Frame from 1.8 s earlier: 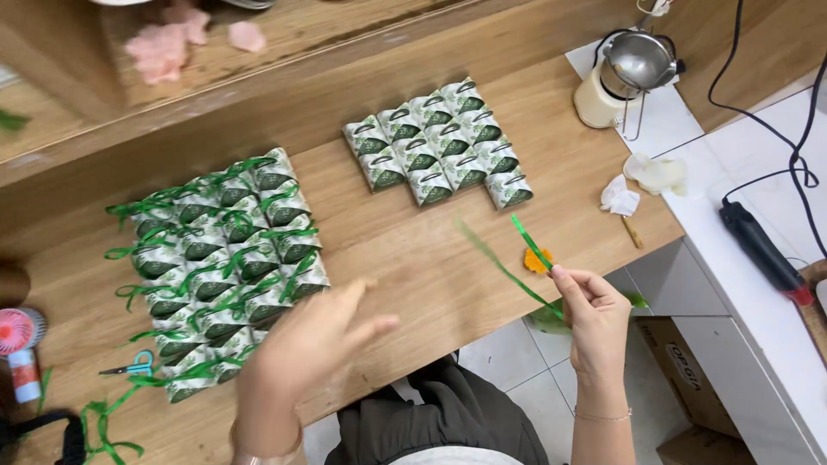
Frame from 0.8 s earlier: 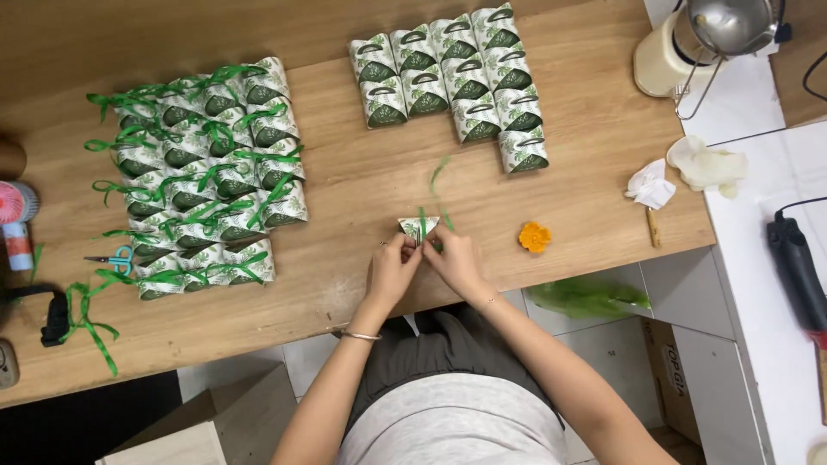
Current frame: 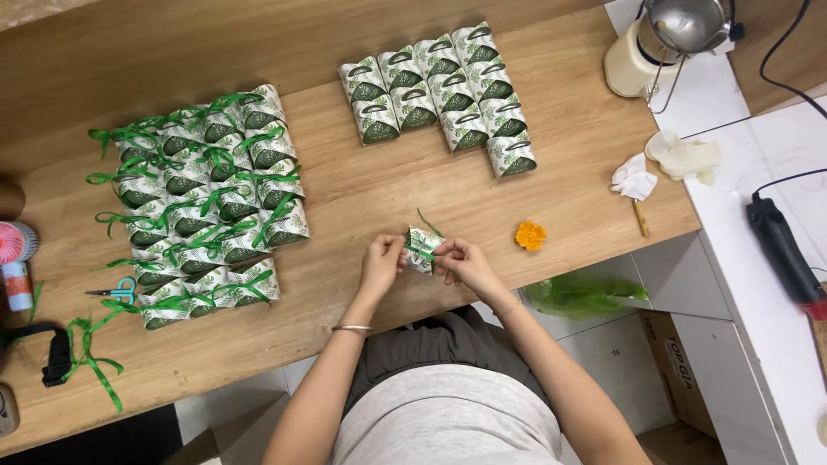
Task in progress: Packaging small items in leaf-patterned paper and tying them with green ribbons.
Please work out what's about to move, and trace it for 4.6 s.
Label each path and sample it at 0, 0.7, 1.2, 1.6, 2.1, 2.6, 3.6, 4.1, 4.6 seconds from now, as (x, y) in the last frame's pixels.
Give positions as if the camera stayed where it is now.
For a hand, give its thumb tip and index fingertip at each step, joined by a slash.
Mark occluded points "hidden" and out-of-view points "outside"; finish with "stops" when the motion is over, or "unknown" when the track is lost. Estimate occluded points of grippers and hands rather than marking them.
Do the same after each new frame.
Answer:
leaf-patterned paper box: (423, 249) (424, 264) (439, 250) (437, 253) (441, 259) (426, 245) (408, 232) (409, 243) (395, 234)
green ribbon: (424, 248) (431, 238) (446, 222) (453, 225) (446, 230) (422, 222) (413, 221) (409, 241) (393, 226)
left hand: (400, 240)/(403, 245) (416, 234)/(423, 220) (435, 232)/(437, 230) (452, 238)/(450, 234) (443, 236)/(442, 232) (425, 226)/(420, 225) (367, 204)/(365, 209) (322, 221)/(324, 223) (344, 226)/(317, 203)
right hand: (441, 260)/(437, 255) (458, 247)/(443, 235) (463, 219)/(453, 221) (461, 234)/(452, 237) (453, 245)/(448, 241) (433, 230)/(431, 222) (484, 235)/(483, 238) (507, 247)/(504, 249) (477, 242)/(497, 220)

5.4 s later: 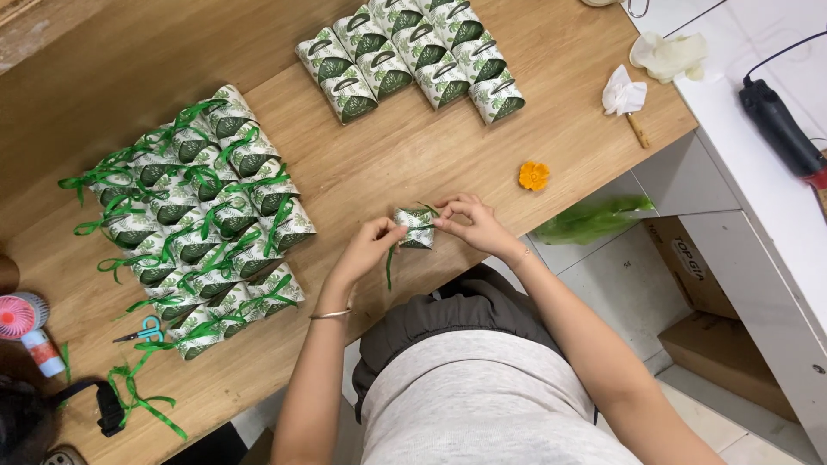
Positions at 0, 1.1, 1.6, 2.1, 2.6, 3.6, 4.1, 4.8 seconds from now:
leaf-patterned paper box: (415, 229) (418, 224) (420, 229) (417, 229) (420, 224) (422, 219) (419, 218) (331, 273)
green ribbon: (413, 227) (414, 213) (417, 215) (415, 222) (419, 214) (422, 220) (418, 221) (325, 266)
left hand: (403, 229)/(401, 238) (415, 219)/(411, 214) (419, 220)/(418, 216) (412, 217)/(408, 219) (411, 218)/(408, 223) (395, 223)/(394, 226) (410, 272)/(406, 269) (343, 300)/(333, 291)
right hand: (437, 226)/(443, 227) (422, 213)/(417, 206) (422, 222)/(424, 213) (423, 224)/(417, 213) (430, 214)/(430, 200) (452, 211)/(456, 211) (435, 224)/(431, 207) (339, 267)/(335, 256)

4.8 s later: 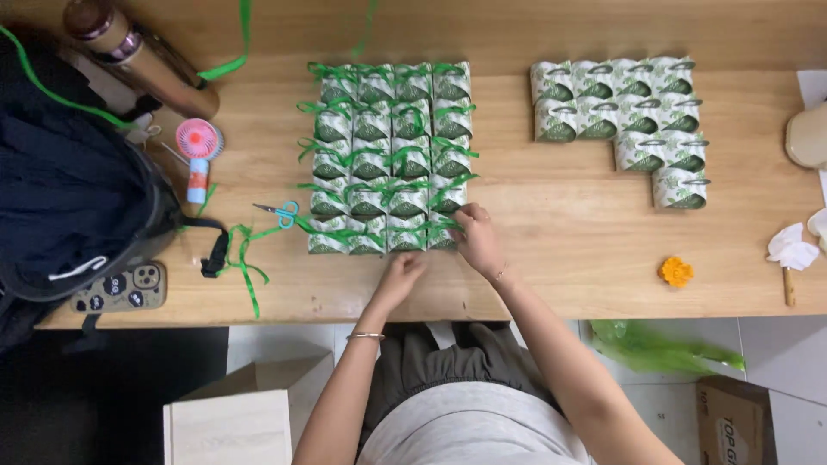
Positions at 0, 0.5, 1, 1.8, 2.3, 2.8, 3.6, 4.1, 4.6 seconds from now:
leaf-patterned paper box: (443, 232) (428, 205) stops
leaf-patterned paper box: (681, 190) (681, 190) (681, 190) (681, 190) (681, 190) (681, 190) (681, 190) (705, 163) (629, 209)
green ribbon: (442, 225) (428, 201) stops
green ribbon: hidden hidden hidden (621, 192) (605, 347) (546, 236) (742, 232) outside (740, 211)
left hand: (423, 268)/(415, 256) (374, 326)/(393, 292) outside outside unknown
right hand: (452, 231)/(455, 220) (461, 233)/(471, 211) (277, 68)/(195, 33) outside (725, 343)/(704, 349) (563, 256)/(560, 263) (793, 260)/(768, 253) outside (727, 207)/(728, 204)

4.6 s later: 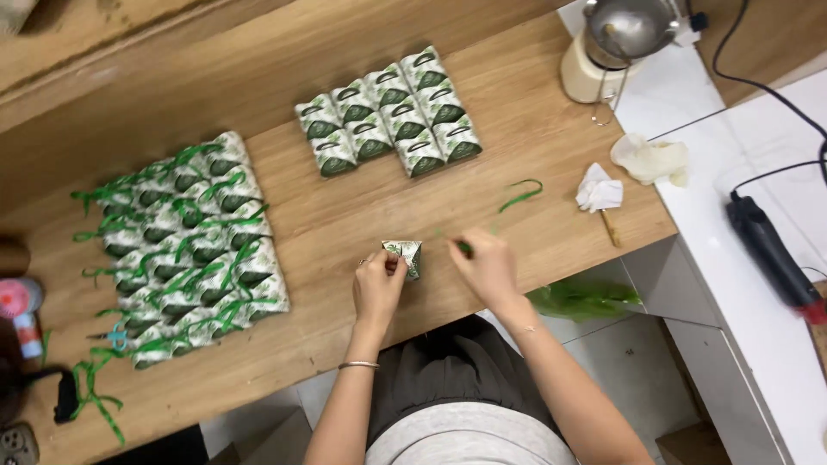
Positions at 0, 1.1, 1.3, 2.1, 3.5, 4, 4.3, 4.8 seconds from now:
leaf-patterned paper box: (403, 257) (361, 296) (346, 303) (305, 321) (338, 303) (342, 291) (336, 282) (344, 274)
green ribbon: (468, 244) (363, 295) (348, 296) (311, 305) (343, 268) (347, 266) (339, 264) (330, 272)
left hand: (403, 260)/(396, 262) (311, 291)/(313, 296) (278, 283)/(286, 285) (287, 311)/(296, 294) (353, 276)/(343, 257) (340, 258)/(331, 245) (313, 254)/(306, 243) (241, 251)/(225, 246)
right hand: (455, 245)/(458, 241) (394, 296)/(396, 293) (411, 296)/(410, 294) (350, 322)/(344, 305) (355, 282)/(347, 269) (359, 272)/(361, 275) (365, 278)/(372, 282) (453, 301)/(458, 306)

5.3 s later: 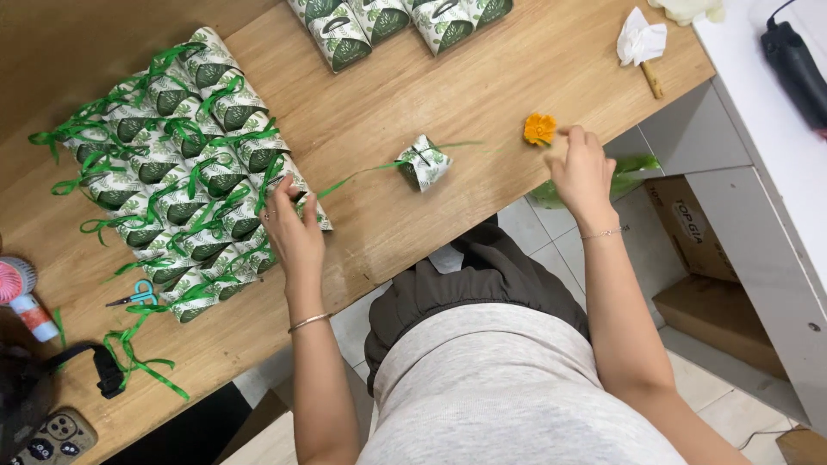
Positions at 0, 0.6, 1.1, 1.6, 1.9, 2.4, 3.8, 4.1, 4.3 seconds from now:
leaf-patterned paper box: (424, 163) (425, 176) (446, 193) (431, 198) (442, 198) (440, 198) (432, 194) stops
green ribbon: (403, 161) (407, 151) (437, 184) (444, 196) (449, 183) (442, 177) (425, 183) stops
left hand: (316, 195)/(291, 187) (411, 168)/(414, 158) (422, 189)/(417, 195) (419, 176)/(422, 191) (433, 186)/(436, 187) (430, 175)/(432, 169) (426, 184)/(426, 172) stops
right hand: (548, 157)/(564, 141) (438, 181)/(439, 168) (453, 172)/(459, 175) (481, 196)/(483, 202) (474, 172)/(467, 175) (460, 164)/(453, 160) (466, 203)/(462, 173) (435, 209)/(446, 202) (435, 213)/(443, 210)

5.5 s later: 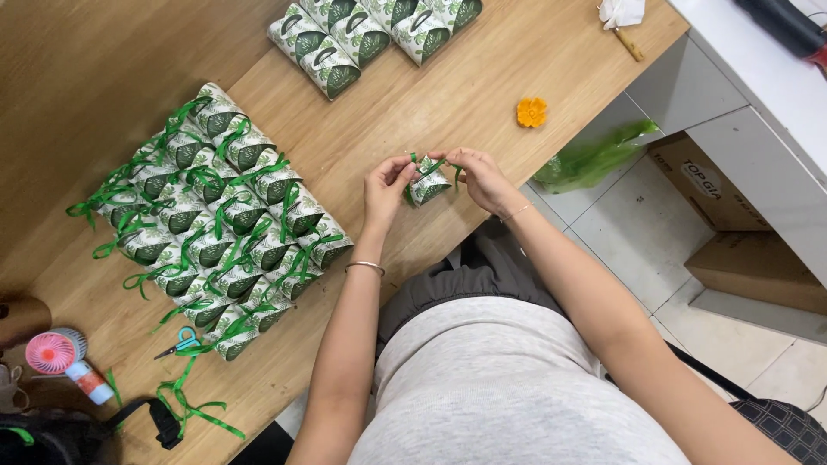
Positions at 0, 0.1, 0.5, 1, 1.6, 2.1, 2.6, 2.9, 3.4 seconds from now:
green ribbon: (428, 168) (428, 166) (430, 157) (430, 162) (428, 167) (423, 176) (425, 177) (428, 176) (431, 187)
left hand: (413, 166)/(414, 158) (417, 164)/(419, 156) (429, 163)/(420, 148) (427, 165)/(425, 163) (425, 162)/(423, 158) (421, 171)/(425, 176) (410, 168)/(411, 172) (404, 169)/(402, 176) (436, 196)/(416, 169)
right hand: (451, 157)/(443, 159) (447, 154)/(443, 155) (435, 157)/(432, 149) (434, 168)/(442, 151) (433, 166)/(434, 164) (432, 175)/(440, 177) (458, 175)/(467, 176) (459, 178)/(468, 177) (499, 207)/(501, 213)

